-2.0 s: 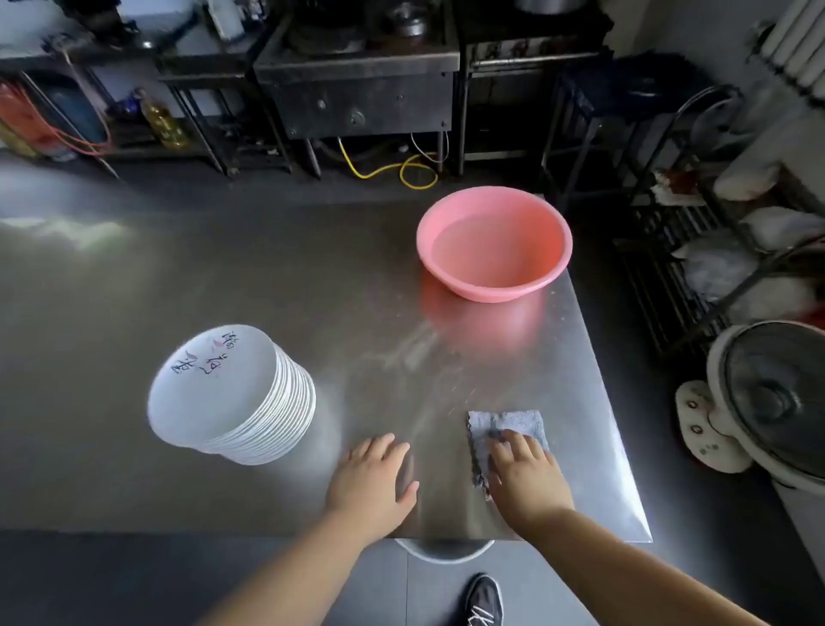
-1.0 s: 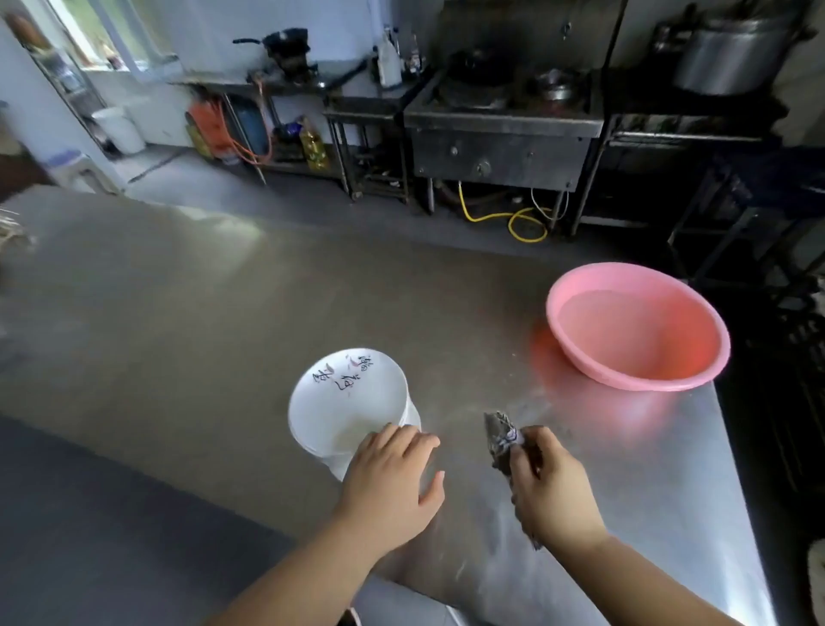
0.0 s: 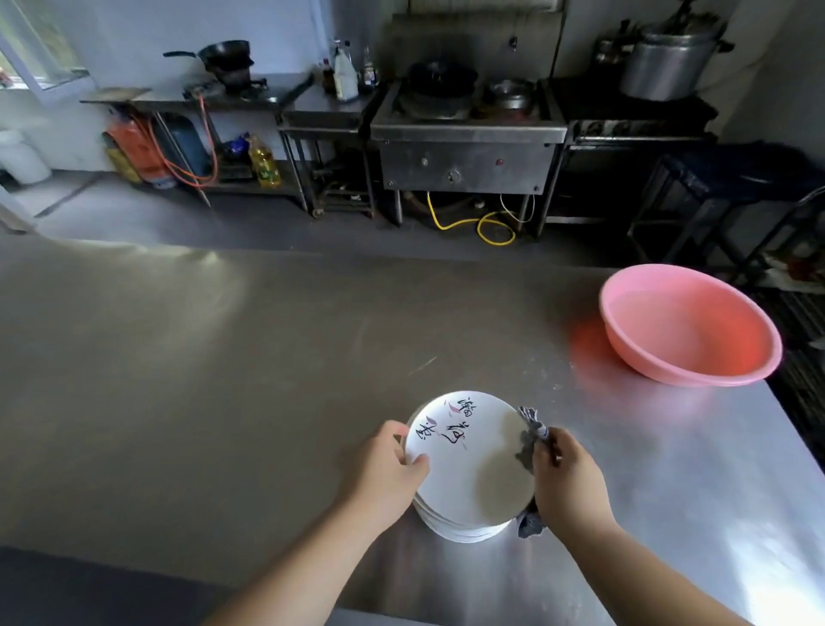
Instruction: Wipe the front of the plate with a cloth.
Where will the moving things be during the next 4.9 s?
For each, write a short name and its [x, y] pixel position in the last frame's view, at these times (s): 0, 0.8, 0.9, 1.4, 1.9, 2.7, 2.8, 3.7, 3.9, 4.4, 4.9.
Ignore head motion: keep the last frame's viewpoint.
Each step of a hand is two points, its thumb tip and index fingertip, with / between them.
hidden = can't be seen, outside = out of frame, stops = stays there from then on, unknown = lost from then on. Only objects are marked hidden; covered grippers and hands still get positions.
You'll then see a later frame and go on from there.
grey cloth: [532, 445] [719, 513] [718, 527] [694, 550] [661, 531] [652, 535] [651, 550] [665, 570] [646, 495] [653, 496] [665, 513]
white plate with calligraphy: [469, 458] [662, 518] [664, 532] [635, 537] [621, 531] [624, 528] [626, 532] [622, 526] [618, 524] stops
left hand: [422, 457]/[414, 444] [607, 536]/[603, 486] [612, 548]/[606, 502] [583, 554]/[593, 511] [588, 572]/[566, 510] [581, 565]/[560, 506] [583, 564]/[559, 505] [581, 562]/[556, 504] [578, 562]/[555, 504] [583, 560]/[555, 504] [592, 563]/[555, 505]
right hand: [544, 444]/[532, 447] [735, 513]/[717, 503] [733, 526]/[720, 522] [709, 537]/[694, 539] [621, 583]/[621, 532] [620, 604]/[606, 529] outside/[608, 550] outside/[648, 582] [643, 548]/[622, 488] [641, 538]/[631, 484] [645, 551]/[647, 505]

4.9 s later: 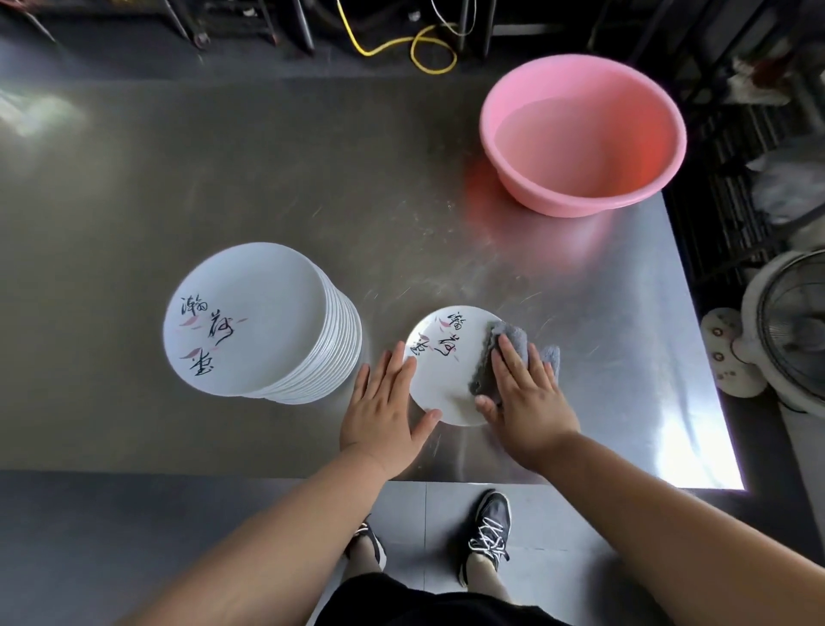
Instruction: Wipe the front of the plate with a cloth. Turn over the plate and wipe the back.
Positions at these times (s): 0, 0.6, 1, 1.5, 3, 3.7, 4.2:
grey cloth: [512, 354] [504, 395] [511, 362] [505, 378] [532, 413] [536, 374] [588, 219]
white plate with calligraphy: [462, 365] [460, 366] [455, 366] [456, 366] [458, 379] [483, 329] [497, 283]
left hand: [432, 408]/[407, 357] [448, 423]/[412, 390] [419, 422]/[414, 406] [428, 421]/[432, 405] [421, 396]/[398, 361] [387, 294]/[413, 318] [434, 273]/[444, 230]
right hand: [480, 392]/[501, 348] [463, 438]/[489, 387] [482, 402]/[499, 358] [473, 422]/[495, 373] [538, 377]/[547, 402] [582, 312]/[546, 334] [608, 235]/[592, 191]

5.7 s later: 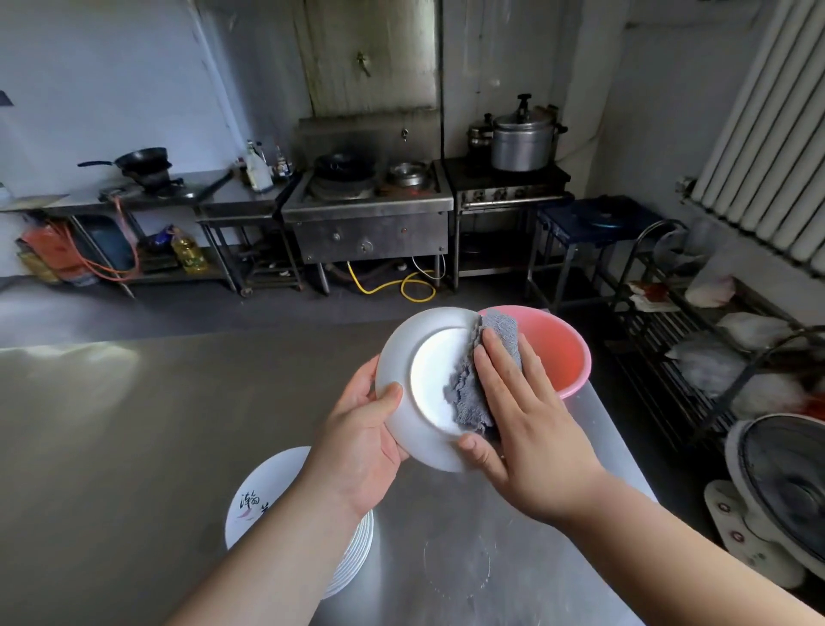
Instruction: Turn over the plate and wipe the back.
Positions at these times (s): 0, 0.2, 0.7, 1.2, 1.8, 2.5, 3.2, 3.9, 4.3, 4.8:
grey cloth: [480, 374] [483, 416] [495, 395] [519, 372] [506, 359] [509, 346] [526, 370] [510, 383] [529, 396] [655, 565]
white plate with calligraphy: [442, 387] [444, 381] [439, 370] [459, 375] [439, 371] [447, 385] [457, 389] [446, 372] [481, 410] [540, 504]
left hand: [404, 387]/[407, 349] [401, 382]/[399, 343] [389, 379]/[389, 336] [416, 396]/[415, 349] [391, 393]/[393, 350] [401, 385]/[406, 346] [429, 412]/[421, 356] [432, 384]/[418, 350] [465, 421]/[455, 374] [513, 494]/[505, 459]
right hand: [460, 425]/[485, 349] [468, 474]/[488, 392] [480, 428]/[511, 354] [504, 392]/[532, 332] [485, 398]/[507, 335] [507, 384]/[510, 323] [527, 390]/[529, 339] [465, 429]/[506, 362] [539, 394]/[530, 356] [596, 485]/[611, 534]

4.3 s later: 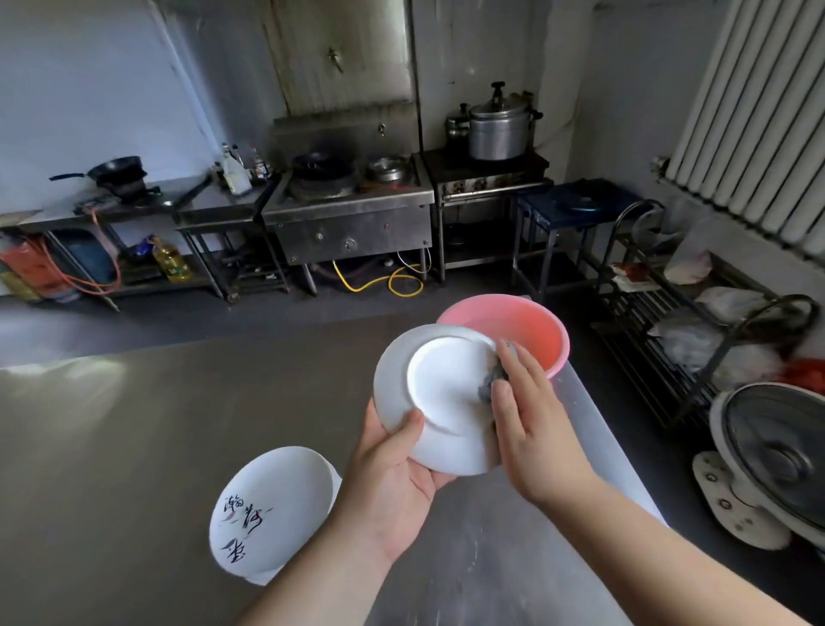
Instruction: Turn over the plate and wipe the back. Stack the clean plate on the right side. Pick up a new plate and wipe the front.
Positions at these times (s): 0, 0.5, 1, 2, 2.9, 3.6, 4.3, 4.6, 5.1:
grey cloth: [494, 382] [626, 536] [666, 540] [647, 554] [358, 505] [362, 513] [526, 586] [521, 591] [468, 539]
white plate with calligraphy: [445, 399] [514, 486] [575, 503] stops
white plate with calligraphy: [272, 510] [272, 510] [272, 510] [272, 510] [285, 508] [301, 491] [461, 550] stops
left hand: [430, 410]/[421, 366] [487, 479]/[480, 446] [530, 491]/[533, 486] [532, 503]/[517, 489] [221, 506]/[217, 495] [227, 494]/[234, 493] [406, 553]/[416, 530] [411, 555]/[412, 529] [423, 586]/[409, 532]
right hand: [500, 379]/[495, 343] [569, 464]/[585, 510] [628, 494]/[622, 482] [628, 501]/[621, 493] [323, 479]/[336, 462] [348, 473]/[354, 457] [509, 544]/[512, 529] [510, 543]/[513, 533] [429, 598]/[436, 537]

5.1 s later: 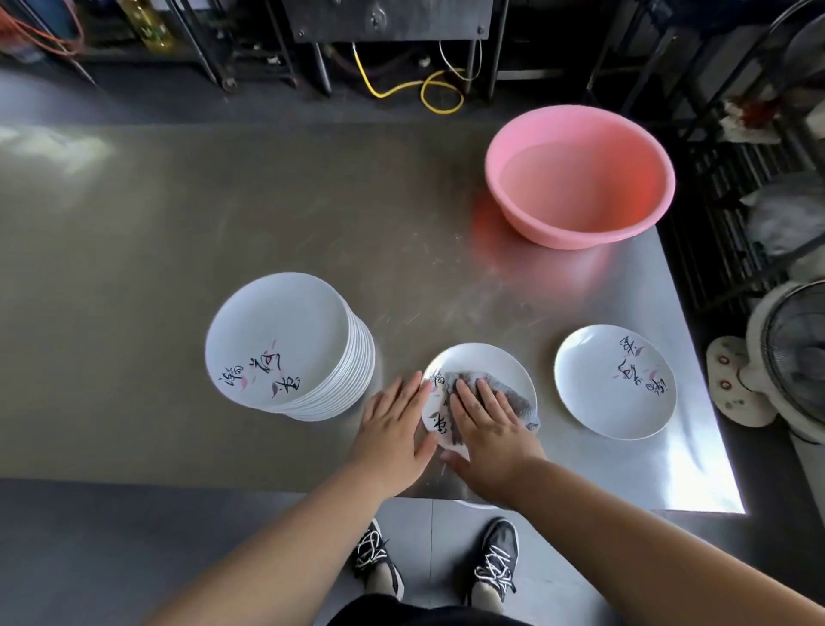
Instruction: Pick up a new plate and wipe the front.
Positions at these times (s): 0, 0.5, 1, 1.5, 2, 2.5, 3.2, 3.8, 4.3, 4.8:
grey cloth: [490, 398] [487, 422] [500, 395] [515, 385] [480, 363] [480, 359] [512, 416] [508, 390] [509, 389] [511, 381]
white plate with calligraphy: [478, 398] [478, 400] [476, 399] [476, 399] [475, 404] [473, 406] [475, 399] [465, 405] [461, 396] [464, 387]
left hand: [433, 430]/[425, 380] [428, 430]/[423, 383] [431, 431]/[423, 384] [435, 430]/[421, 382] [425, 434]/[423, 385] [427, 437]/[422, 384] [436, 431]/[421, 381] [438, 456]/[427, 440] [448, 453]/[435, 444] [444, 445]/[440, 426]
right hand: [440, 444]/[453, 389] [453, 485]/[449, 420] [467, 444]/[471, 384] [485, 434]/[497, 379] [471, 421]/[451, 363] [469, 409]/[457, 355] [487, 456]/[505, 408] [494, 422]/[501, 383] [488, 423]/[506, 382] [499, 419]/[508, 376]

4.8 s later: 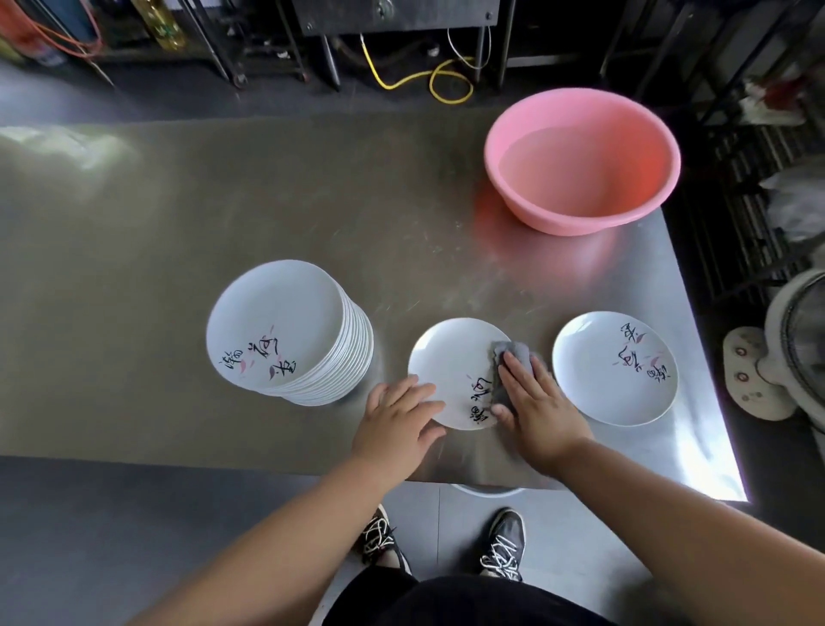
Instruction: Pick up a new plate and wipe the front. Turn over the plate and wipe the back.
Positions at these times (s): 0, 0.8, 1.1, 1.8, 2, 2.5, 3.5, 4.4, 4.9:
grey cloth: [509, 367] [487, 422] [533, 420] [552, 375] [583, 297] [500, 155] [520, 139] [608, 87] [619, 82]
white plate with calligraphy: [463, 373] [463, 369] [465, 371] [481, 323] [480, 293] [473, 255] [477, 176] [487, 150] [489, 140]
left hand: [441, 429]/[438, 410] [448, 431]/[449, 418] [437, 391]/[411, 358] [399, 272]/[423, 302] [420, 282]/[415, 246] [431, 238]/[447, 198] [413, 169]/[421, 111] [396, 150]/[404, 84] [397, 151]/[404, 83]
right hand: [495, 403]/[506, 362] [493, 429]/[488, 422] [525, 374]/[540, 380] [557, 290]/[554, 316] [552, 283]/[568, 280] [459, 252]/[495, 153] [472, 233]/[530, 91] [575, 148]/outside [604, 114]/outside

